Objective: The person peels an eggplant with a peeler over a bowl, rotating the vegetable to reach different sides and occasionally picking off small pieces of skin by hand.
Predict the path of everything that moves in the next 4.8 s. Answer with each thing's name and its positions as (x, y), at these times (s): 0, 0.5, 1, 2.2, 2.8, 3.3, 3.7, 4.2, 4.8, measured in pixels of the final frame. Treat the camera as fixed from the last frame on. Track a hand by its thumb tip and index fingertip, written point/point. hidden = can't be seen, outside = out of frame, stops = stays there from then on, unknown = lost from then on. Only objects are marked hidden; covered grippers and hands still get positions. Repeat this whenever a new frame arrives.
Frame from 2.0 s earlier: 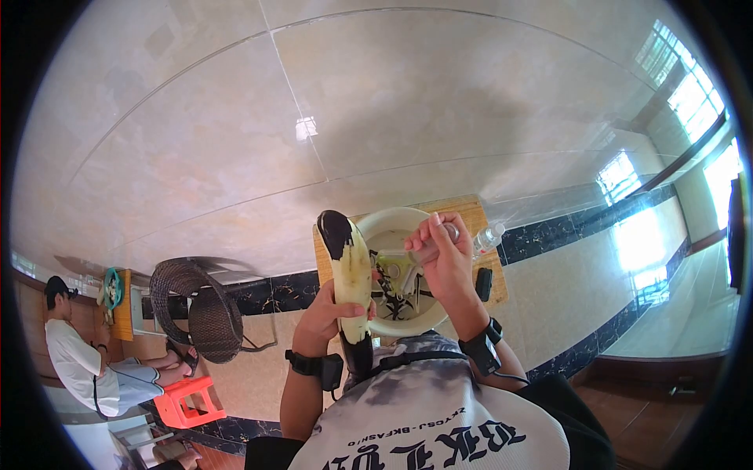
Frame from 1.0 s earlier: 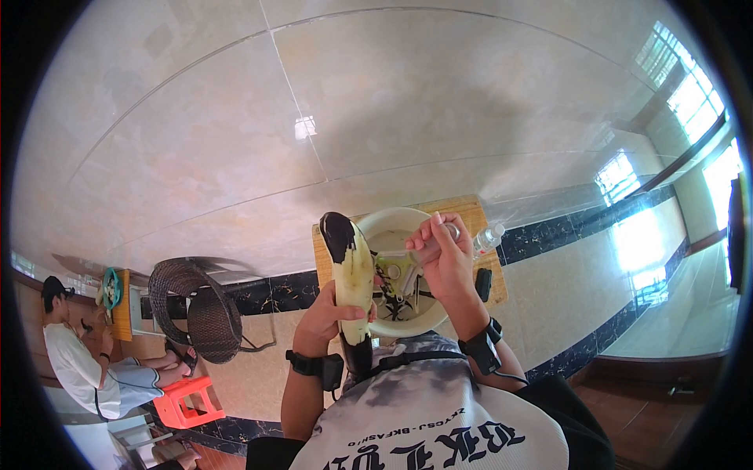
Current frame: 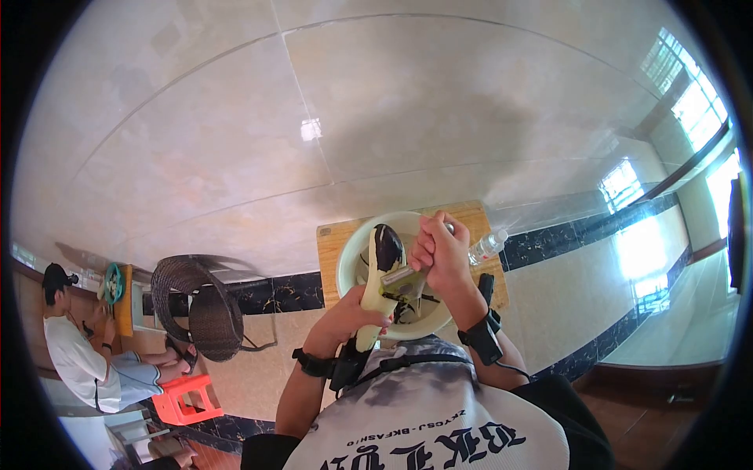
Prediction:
partly peeled eggplant: (373, 296) (373, 298) (379, 297) (390, 310) (377, 302) (382, 312) (377, 310) (383, 309) (383, 308)
translucent vegetable peeler: (415, 269) (415, 271) (444, 244) (453, 236) (416, 268) (436, 255) (449, 248) (419, 268) (425, 274)
left hand: (388, 321)/(394, 303) (383, 322)/(387, 303) (388, 327)/(391, 299) (396, 343)/(398, 292) (394, 324)/(383, 284) (385, 337)/(376, 298) (382, 337)/(373, 298) (383, 332)/(375, 285) (383, 333)/(375, 292)
right hand: (422, 218)/(437, 234) (422, 222)/(437, 236) (464, 200)/(473, 213) (479, 197)/(486, 209) (429, 220)/(439, 231) (452, 208)/(458, 217) (468, 206)/(477, 217) (431, 228)/(437, 236) (435, 230)/(445, 238)

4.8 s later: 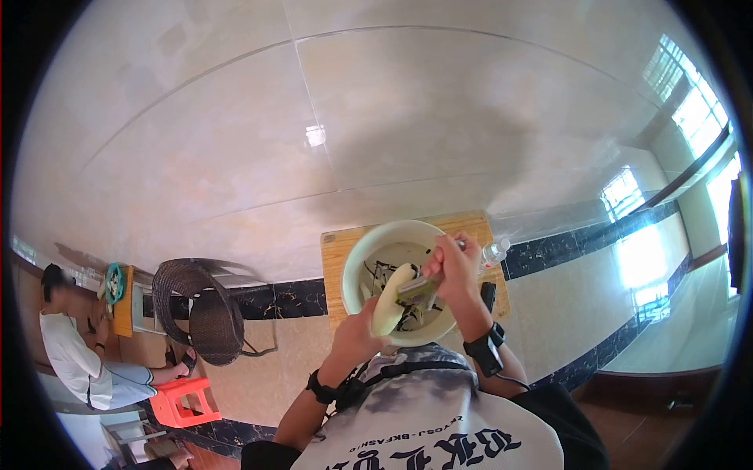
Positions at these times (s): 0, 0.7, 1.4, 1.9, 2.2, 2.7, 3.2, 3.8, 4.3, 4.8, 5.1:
partly peeled eggplant: (387, 315) (392, 319) (361, 307) (374, 301) (376, 303) (378, 304) (371, 297) stops
translucent vegetable peeler: (429, 281) (459, 248) (438, 264) (426, 263) (419, 263) (401, 260) (394, 259) (393, 259) (386, 258) stops
left hand: (386, 339)/(379, 298) (392, 345)/(382, 305) (376, 309)/(376, 296) (383, 309)/(388, 290) (384, 313)/(391, 290) (381, 318)/(388, 288) (375, 305)/(383, 274) stops
right hand: (439, 238)/(449, 246) (481, 213)/(486, 221) (447, 246)/(454, 235) (434, 267)/(432, 243) (414, 256)/(417, 230) (398, 270)/(402, 240) (406, 293)/(401, 288) (407, 287)/(406, 294) (414, 286)/(410, 281) (406, 291)/(403, 291) (407, 288)/(404, 289)

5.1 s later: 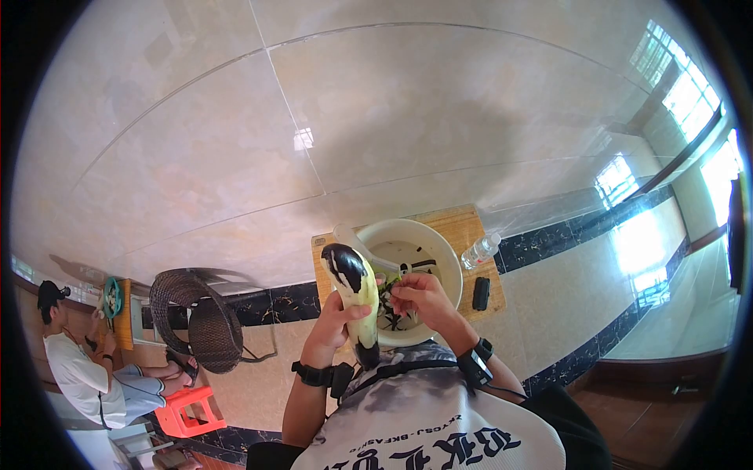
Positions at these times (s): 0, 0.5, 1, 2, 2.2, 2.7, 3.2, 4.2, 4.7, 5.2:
partly peeled eggplant: (360, 302) (360, 302) (359, 301) (359, 297) (359, 295) (362, 293) (361, 292) (352, 290) (380, 286) (416, 265)
translucent vegetable peeler: (371, 260) (371, 260) (369, 258) (370, 253) (371, 253) (373, 251) (374, 251) (420, 242) (416, 263) (445, 256)
left hand: (368, 309)/(373, 279) (369, 310)/(372, 278) (366, 309)/(371, 278) (368, 304)/(371, 274) (368, 301)/(372, 273) (371, 299)/(373, 270) (371, 297)/(373, 268) (367, 281)/(357, 273) (388, 286)/(381, 268) (379, 267)/(371, 251)
right hand: (396, 288)/(393, 290) (397, 287)/(396, 290) (398, 285)/(399, 287) (400, 281)/(400, 282) (400, 281)/(400, 283) (396, 283)/(392, 284) (395, 283)/(395, 285) (413, 229)/(415, 225) (389, 257)/(396, 247) (419, 258)/(432, 229)

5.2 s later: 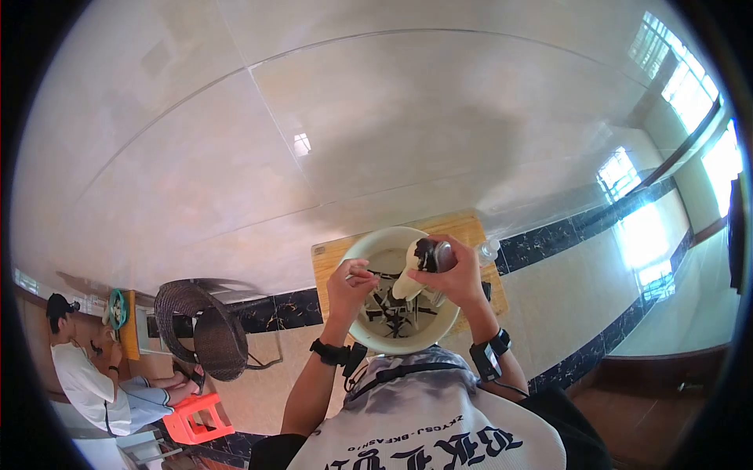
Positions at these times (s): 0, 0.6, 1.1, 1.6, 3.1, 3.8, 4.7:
partly peeled eggplant: (411, 277) (409, 272) (384, 286) (382, 300) (392, 321) stops
translucent vegetable peeler: (439, 268) (455, 267) (458, 270) (440, 269) (420, 293) (442, 256) (422, 274)
left hand: (375, 278)/(367, 262) (406, 310)/(392, 281) (388, 324)/(381, 297) (387, 322)/(386, 299) (407, 339)/(395, 305) (397, 346)/(388, 314) (390, 340)/(387, 288)
right hand: (413, 271)/(426, 240) (435, 242)/(441, 238) (456, 235)/(459, 252) (439, 255)/(442, 259) (422, 260)/(425, 267) (451, 224)/(458, 239) (428, 245)/(434, 252)

